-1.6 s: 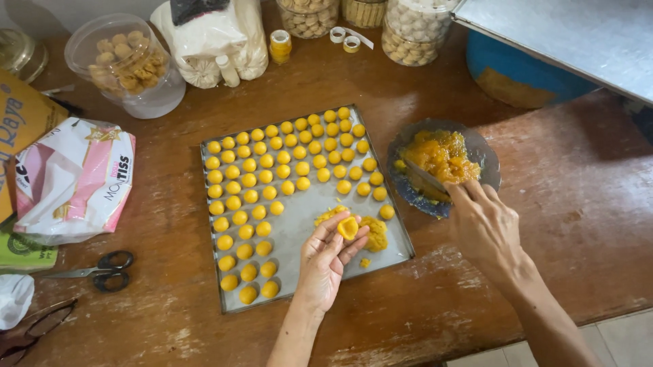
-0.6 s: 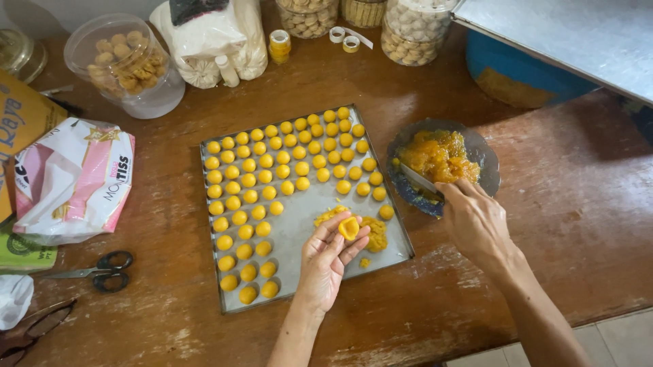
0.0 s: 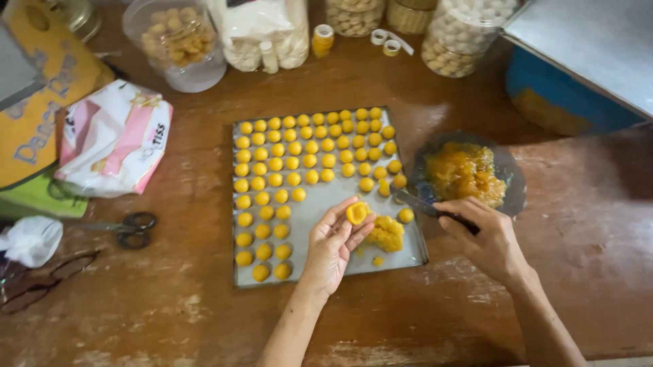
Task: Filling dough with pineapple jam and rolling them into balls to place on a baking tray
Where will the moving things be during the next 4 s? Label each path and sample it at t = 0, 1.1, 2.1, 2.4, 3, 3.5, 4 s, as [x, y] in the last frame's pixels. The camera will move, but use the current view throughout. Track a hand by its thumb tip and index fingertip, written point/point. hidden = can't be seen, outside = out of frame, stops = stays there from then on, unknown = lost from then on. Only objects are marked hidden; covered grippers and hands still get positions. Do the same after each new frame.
black-handled knife: [437, 212] [463, 185] [459, 192] stops
yellow dough piece: [357, 213] [354, 215] [361, 221] [360, 222] [365, 229] stops
left hand: [350, 221]/[354, 200] [349, 221]/[354, 204] [364, 222]/[364, 209] [364, 230]/[364, 211] [367, 233]/[371, 218] stops
right hand: [444, 221]/[435, 209] [480, 202]/[465, 190] [364, 228]/[362, 218] [370, 225]/[362, 216] [368, 235]/[367, 221] [368, 238]/[362, 226] [369, 235]/[365, 227]

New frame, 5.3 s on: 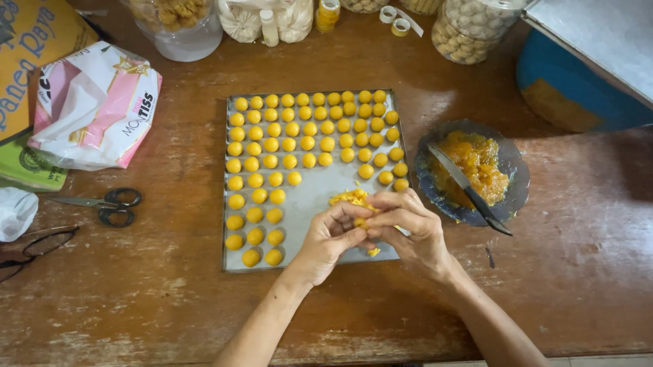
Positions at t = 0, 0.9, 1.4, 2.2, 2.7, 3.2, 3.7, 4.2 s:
right hand: [366, 230]/[363, 221] [383, 221]/[378, 217] [384, 218]/[381, 214] [368, 242]/[365, 208] [371, 233]/[369, 215] [368, 232]/[368, 211] [367, 233]/[368, 224] [366, 234]/[364, 221]

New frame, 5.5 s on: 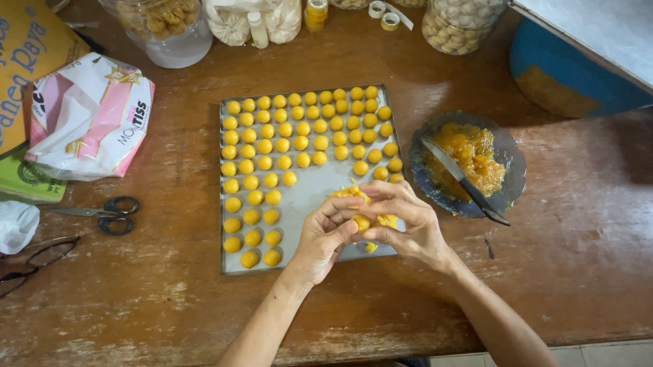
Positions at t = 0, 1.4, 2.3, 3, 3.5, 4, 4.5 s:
yellow dough piece: [361, 222] [364, 222] [360, 221] [322, 230] [333, 232] [344, 234] [355, 223]
left hand: [359, 222]/[362, 201] [364, 226]/[368, 211] [357, 219]/[364, 204] [273, 191]/[330, 166] [295, 194]/[347, 177] [307, 198]/[352, 187] [342, 215]/[355, 212]
right hand: [362, 236]/[361, 211] [364, 233]/[360, 220] [363, 239]/[358, 205] [332, 280]/[319, 229] [339, 283]/[319, 235] [340, 245]/[337, 219] [349, 239]/[351, 204]

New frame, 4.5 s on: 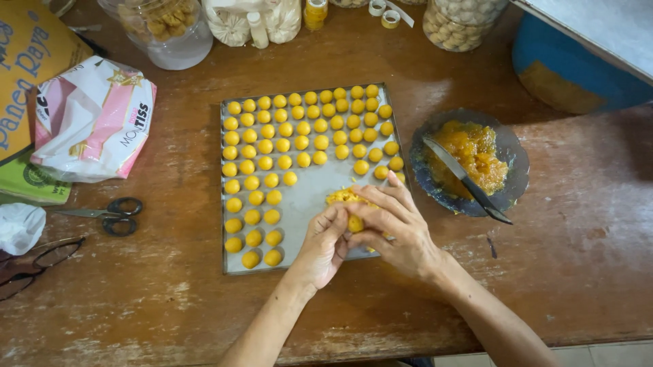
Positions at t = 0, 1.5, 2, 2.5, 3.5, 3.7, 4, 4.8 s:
left hand: [343, 214]/[356, 211] [343, 212]/[349, 204] [340, 213]/[347, 211] [348, 217]/[352, 195] [355, 222]/[359, 207] [354, 223]/[359, 208] [352, 219]/[360, 199] [347, 214]/[361, 199]
right hand: [349, 239]/[350, 204] [375, 229]/[380, 226] [371, 212]/[367, 212] [376, 210]/[375, 205] [359, 228]/[356, 214] [360, 230]/[356, 208] [355, 229]/[355, 198] [350, 236]/[347, 201]

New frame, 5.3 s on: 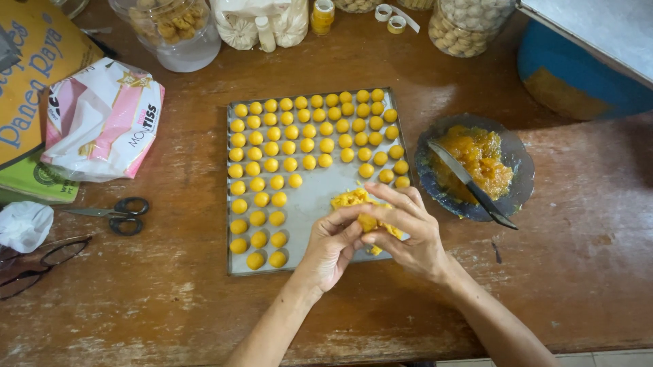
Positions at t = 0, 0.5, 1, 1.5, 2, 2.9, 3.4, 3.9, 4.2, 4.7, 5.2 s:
yellow dough piece: [367, 221] [368, 224] [366, 225] [365, 219] [364, 220] [350, 222] [357, 220] [356, 218] [360, 215] [358, 215] [371, 223]
right hand: [361, 238]/[360, 205] [363, 232]/[360, 211] [362, 233]/[360, 215] [364, 228]/[362, 212] [363, 232]/[359, 203] [378, 223]/[379, 221] [377, 218]/[375, 222] [384, 212]/[378, 216] [385, 213]/[377, 215] [383, 217]/[382, 203] [378, 227]/[376, 217]

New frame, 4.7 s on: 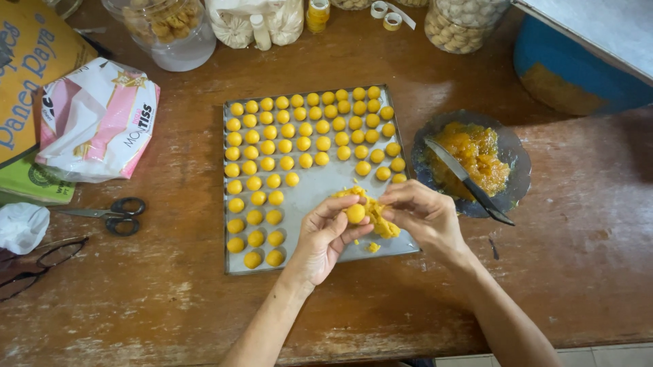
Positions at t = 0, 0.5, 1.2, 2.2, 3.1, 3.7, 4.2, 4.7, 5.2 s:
yellow dough piece: [355, 213] [367, 221] [358, 213] [363, 214] [330, 219] hidden hidden [319, 229] hidden
left hand: [346, 214]/[356, 197] [367, 227]/[372, 205] [351, 216]/[359, 192] [352, 213]/[369, 198] [286, 193]/[327, 167] [281, 181]/[338, 160] [261, 179]/[303, 149] [272, 185]/[326, 163] [287, 186]/[337, 167]
right hand: [379, 214]/[379, 201] [374, 224]/[372, 215] [374, 226]/[371, 198] [364, 223]/[361, 198] [336, 270]/[323, 232] [307, 254]/[296, 208] [321, 291]/[296, 237] [326, 268]/[313, 227] [328, 274]/[311, 231]

